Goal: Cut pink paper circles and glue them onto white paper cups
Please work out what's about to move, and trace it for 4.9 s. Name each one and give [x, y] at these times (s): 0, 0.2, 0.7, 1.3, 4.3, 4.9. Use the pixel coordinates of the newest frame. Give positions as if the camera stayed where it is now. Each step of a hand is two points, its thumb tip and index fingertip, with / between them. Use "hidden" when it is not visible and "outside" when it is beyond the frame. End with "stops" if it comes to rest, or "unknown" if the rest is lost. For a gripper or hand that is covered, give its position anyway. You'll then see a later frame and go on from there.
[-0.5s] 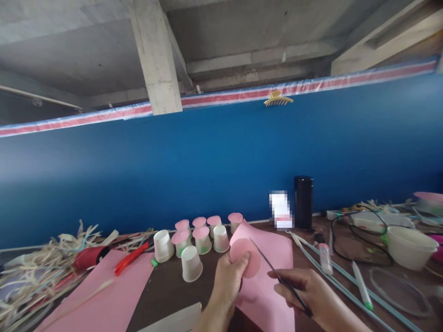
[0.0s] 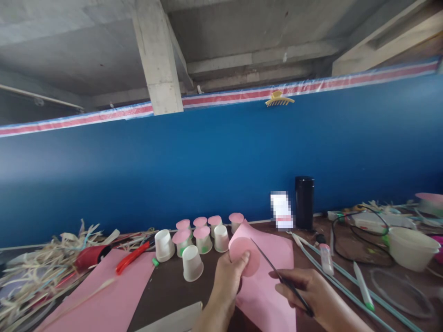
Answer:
black-handled scissors: [280, 278] [281, 278] [278, 278] [275, 275] [269, 284] [270, 283]
left hand: [247, 250]/[251, 253] [247, 250]/[249, 251] [242, 250]/[242, 248] [246, 259]/[241, 256] [244, 251]/[241, 262] [245, 253]/[243, 265]
right hand: [274, 281]/[267, 276] [274, 280]/[268, 275] [275, 287]/[272, 281] [273, 285]/[274, 280] [264, 291]/[261, 290] [263, 287]/[261, 291]

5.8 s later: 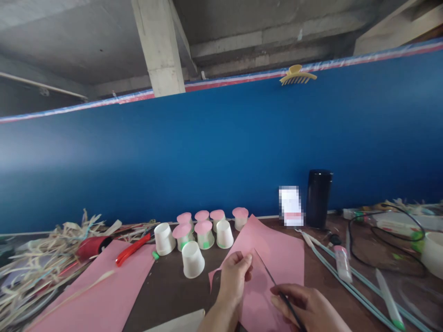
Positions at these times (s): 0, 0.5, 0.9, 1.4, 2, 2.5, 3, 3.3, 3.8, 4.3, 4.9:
pink paper circle: [255, 257] [254, 257] [252, 252] [247, 248] [285, 276] [275, 269] [275, 270] [277, 269] [270, 265] [277, 274] [277, 274]
black-handled scissors: [279, 290] [279, 292] [277, 296] [289, 290] [282, 297] [277, 292] [280, 296] [284, 297] [308, 294] stops
left hand: [251, 253]/[246, 266] [251, 254]/[247, 268] [249, 253]/[244, 265] [244, 249]/[241, 259] [281, 275]/[275, 280] [271, 269]/[268, 275] [272, 270]/[269, 279] [273, 271]/[270, 278] [265, 265]/[259, 276] [272, 273]/[267, 286] [270, 273]/[266, 285]
right hand: [271, 294]/[268, 299] [271, 296]/[276, 309] [276, 302]/[279, 296] [294, 303]/[305, 305] [291, 306]/[288, 302] [289, 297]/[288, 304] [293, 300]/[287, 306] [294, 298]/[294, 309] [314, 272]/[308, 270] [337, 251]/[358, 252] [334, 255]/[341, 263]

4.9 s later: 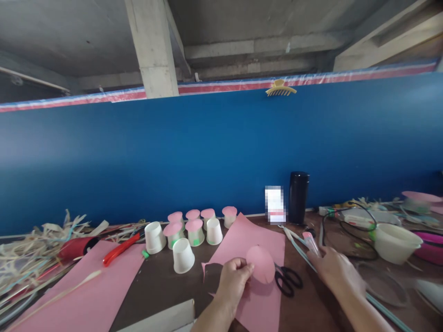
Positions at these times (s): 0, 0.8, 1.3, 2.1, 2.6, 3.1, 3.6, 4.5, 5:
pink paper circle: [260, 264] [257, 266] [258, 275] [262, 282] [262, 287] [262, 286] [262, 283] [259, 279] [259, 279]
pink and white glue stick: [312, 245] [282, 270] [278, 273] [275, 275] [274, 272] [273, 273] [270, 263] [266, 268] [268, 274]
left hand: [254, 263]/[251, 274] [250, 267]/[248, 269] [248, 277]/[246, 271] [255, 287]/[259, 290] [262, 294]/[259, 287] [259, 279]/[259, 287] [253, 275]/[256, 282] [252, 270]/[254, 281] [252, 271]/[254, 282]
right hand: [308, 245]/[314, 252] [278, 262]/[279, 274] [273, 266]/[272, 274] [271, 268]/[272, 278] [271, 267]/[272, 277] [268, 268]/[269, 279] [267, 269]/[268, 267] [264, 275]/[266, 277] [267, 280]/[265, 280]

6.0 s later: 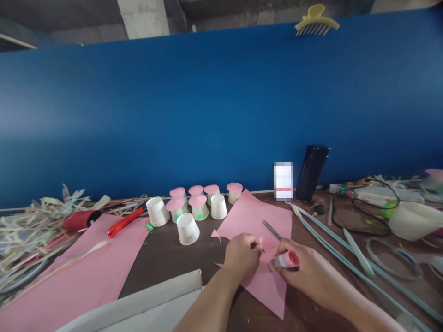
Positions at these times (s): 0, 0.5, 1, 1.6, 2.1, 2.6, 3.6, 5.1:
pink and white glue stick: [286, 261] [282, 253] [281, 245] [276, 247] [273, 246] [274, 247] [276, 243] [292, 243]
right hand: [281, 261]/[280, 260] [274, 253]/[279, 255] [273, 250]/[277, 250] [272, 250]/[274, 247] [271, 250]/[273, 246] [272, 250]/[273, 247] [271, 248]/[273, 246] [281, 250]/[283, 254]

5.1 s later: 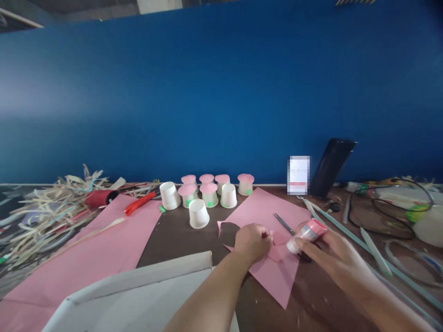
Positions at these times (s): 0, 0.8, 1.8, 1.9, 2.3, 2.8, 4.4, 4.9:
pink and white glue stick: [307, 236] [288, 242] [284, 245] [288, 248] [285, 247] [283, 241] hidden hidden
right hand: [294, 241]/[296, 246] [285, 243]/[287, 247] [282, 251]/[287, 254] [285, 251]/[293, 257] [282, 253]/[286, 255] [281, 246]/[282, 248] unknown

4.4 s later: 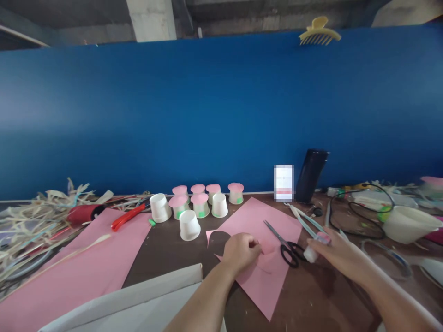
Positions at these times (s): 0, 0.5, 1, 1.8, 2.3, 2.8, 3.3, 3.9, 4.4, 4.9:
pink paper circle: [266, 255] [266, 256] [265, 255] [271, 240] [270, 227] [271, 228] [273, 228] [271, 227] [271, 228] [269, 224]
left hand: [258, 246]/[260, 252] [260, 244]/[258, 253] [257, 246]/[259, 252] [264, 233]/[263, 233] [261, 229]/[261, 237] [268, 233]/[267, 243] [275, 235]/[266, 241] [276, 237]/[269, 238] [276, 238]/[268, 240] [270, 235]/[265, 238]

